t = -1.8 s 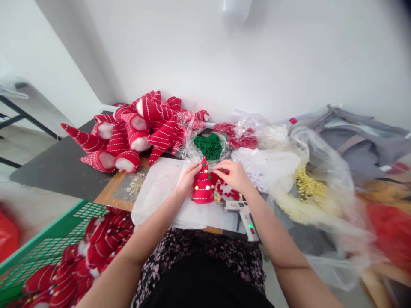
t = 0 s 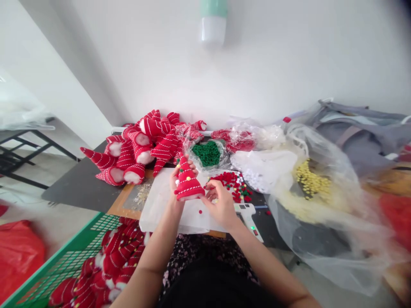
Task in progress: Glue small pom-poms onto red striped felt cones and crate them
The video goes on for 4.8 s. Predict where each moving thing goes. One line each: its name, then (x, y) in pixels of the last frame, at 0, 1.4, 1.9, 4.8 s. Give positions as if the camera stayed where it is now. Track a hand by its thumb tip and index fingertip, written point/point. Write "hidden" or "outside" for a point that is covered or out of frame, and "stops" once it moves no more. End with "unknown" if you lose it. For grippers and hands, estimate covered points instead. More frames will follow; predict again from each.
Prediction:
red striped felt cone: (135, 174) (135, 174) (135, 174) (179, 174)
white hot glue gun: (247, 214) (247, 214) (247, 214) (260, 201)
left hand: (183, 159)/(187, 160) (179, 166)/(177, 165) (178, 165)/(176, 165) (171, 168)/(173, 169)
right hand: (203, 195)/(205, 188) (200, 186)/(197, 189) (200, 194)/(196, 197) (249, 205)/(246, 201)

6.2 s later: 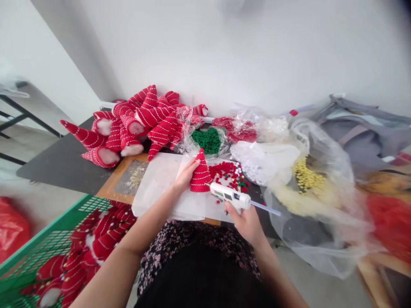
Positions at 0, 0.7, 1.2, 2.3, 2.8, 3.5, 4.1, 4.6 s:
white hot glue gun: (231, 197) (234, 198) (230, 194) (237, 192) (225, 200) (229, 194) (234, 192) (234, 186)
right hand: (225, 202)/(227, 211) (228, 203)/(228, 203) (223, 199)/(223, 205) (231, 197)/(230, 200) (219, 203)/(220, 204) (222, 200)/(222, 200) (226, 197)/(228, 195) (226, 193)/(225, 200)

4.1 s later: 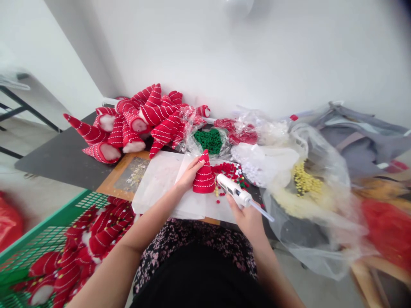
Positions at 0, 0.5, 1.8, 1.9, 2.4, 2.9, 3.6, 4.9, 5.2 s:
red striped felt cone: (204, 175) (202, 176) (202, 176) (202, 176) (203, 178) (203, 179) (201, 175) (212, 174) (213, 175)
white hot glue gun: (234, 192) (234, 187) (234, 185) (233, 184) (229, 184) (229, 182) (255, 208) (241, 201) (241, 201)
left hand: (205, 161)/(205, 160) (203, 166)/(205, 160) (202, 166)/(205, 161) (202, 167)/(205, 161) (200, 170)/(207, 161) (202, 171)/(209, 161) (198, 166)/(204, 158) (212, 164)/(218, 158) (212, 165)/(218, 159)
right hand: (227, 196)/(228, 195) (227, 193)/(226, 199) (226, 190)/(223, 190) (225, 190)/(222, 190) (222, 189)/(220, 187) (221, 186)/(221, 187) (249, 206)/(249, 218) (224, 176)/(222, 176) (220, 169)/(218, 168)

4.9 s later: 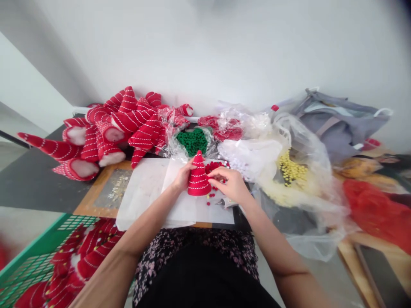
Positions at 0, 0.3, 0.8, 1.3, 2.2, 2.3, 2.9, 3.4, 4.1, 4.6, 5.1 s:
right hand: (209, 179)/(208, 179) (204, 173)/(202, 172) (204, 174)/(201, 175) (209, 174)/(204, 175) (201, 179)/(198, 177) (201, 177)/(196, 178) (212, 177)/(212, 176) (209, 178)/(207, 176) (231, 169)/(226, 167) (217, 177)/(213, 177) (206, 165)/(204, 164)

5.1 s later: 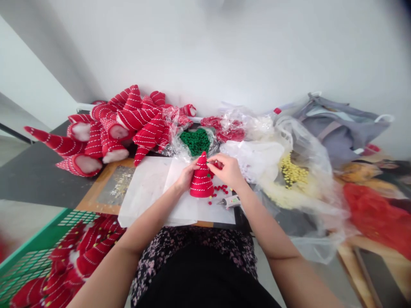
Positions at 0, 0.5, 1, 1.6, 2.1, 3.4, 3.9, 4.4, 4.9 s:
red striped felt cone: (202, 179) (201, 176) (201, 180) (201, 178) (195, 173) (199, 176) stops
small green pom-pom: (209, 176) (207, 173) (207, 174) (208, 175) (201, 168) hidden (205, 172) (205, 173) hidden
small green pom-pom: hidden hidden (202, 164) (201, 165) (194, 160) (198, 163) (198, 163) (198, 163) hidden
small white pom-pom: hidden hidden hidden hidden (231, 161) (200, 177) (200, 178) (201, 179) (202, 181)
left hand: (200, 168)/(207, 155) (199, 166)/(207, 157) (200, 168)/(206, 155) (199, 167)/(208, 155) (191, 162)/(201, 154) (196, 165)/(205, 154) stops
right hand: (210, 164)/(207, 164) (224, 165)/(224, 164) (205, 165)/(200, 167) (212, 166)/(212, 163) (233, 164)/(227, 160) (205, 176)/(204, 180) (230, 172)/(237, 181) (222, 171)/(221, 180) (212, 187)/(208, 184)

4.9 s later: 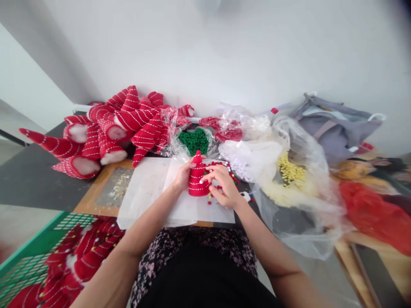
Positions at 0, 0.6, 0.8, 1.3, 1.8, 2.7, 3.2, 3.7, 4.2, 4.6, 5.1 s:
red striped felt cone: (198, 177) (199, 178) (199, 178) (198, 176) (198, 178) (191, 172) (191, 172) (197, 185) stops
small green pom-pom: hidden hidden hidden (203, 173) (200, 171) (195, 167) (195, 168) (203, 184) (202, 182) stops
small green pom-pom: hidden hidden hidden (196, 163) (197, 165) (187, 158) (187, 158) hidden hidden hidden hidden
small white pom-pom: (201, 181) (200, 180) (200, 180) (199, 179) (196, 182) (188, 175) (188, 175) (195, 188) (193, 185) (191, 185) (190, 185)
small yellow pom-pom: hidden hidden hidden hidden hidden hidden (213, 181) (214, 168) (215, 167) (214, 167) (212, 163)
left hand: (196, 165)/(203, 158) (195, 165)/(204, 157) (195, 166)/(204, 157) (194, 164)/(204, 155) (193, 166)/(205, 156) (183, 159)/(195, 148) (184, 159)/(196, 149) (196, 172)/(208, 164) (197, 170)/(209, 163) (197, 170)/(211, 163) (196, 170)/(210, 159)
right hand: (211, 187)/(208, 183) (208, 174)/(214, 173) (208, 174)/(212, 173) (221, 168)/(223, 172) (202, 175)/(210, 177) (214, 186)/(211, 188) (215, 183)/(213, 183) (212, 168)/(216, 169) (213, 168)/(214, 165) (213, 166)/(216, 165) (211, 165)/(214, 166)

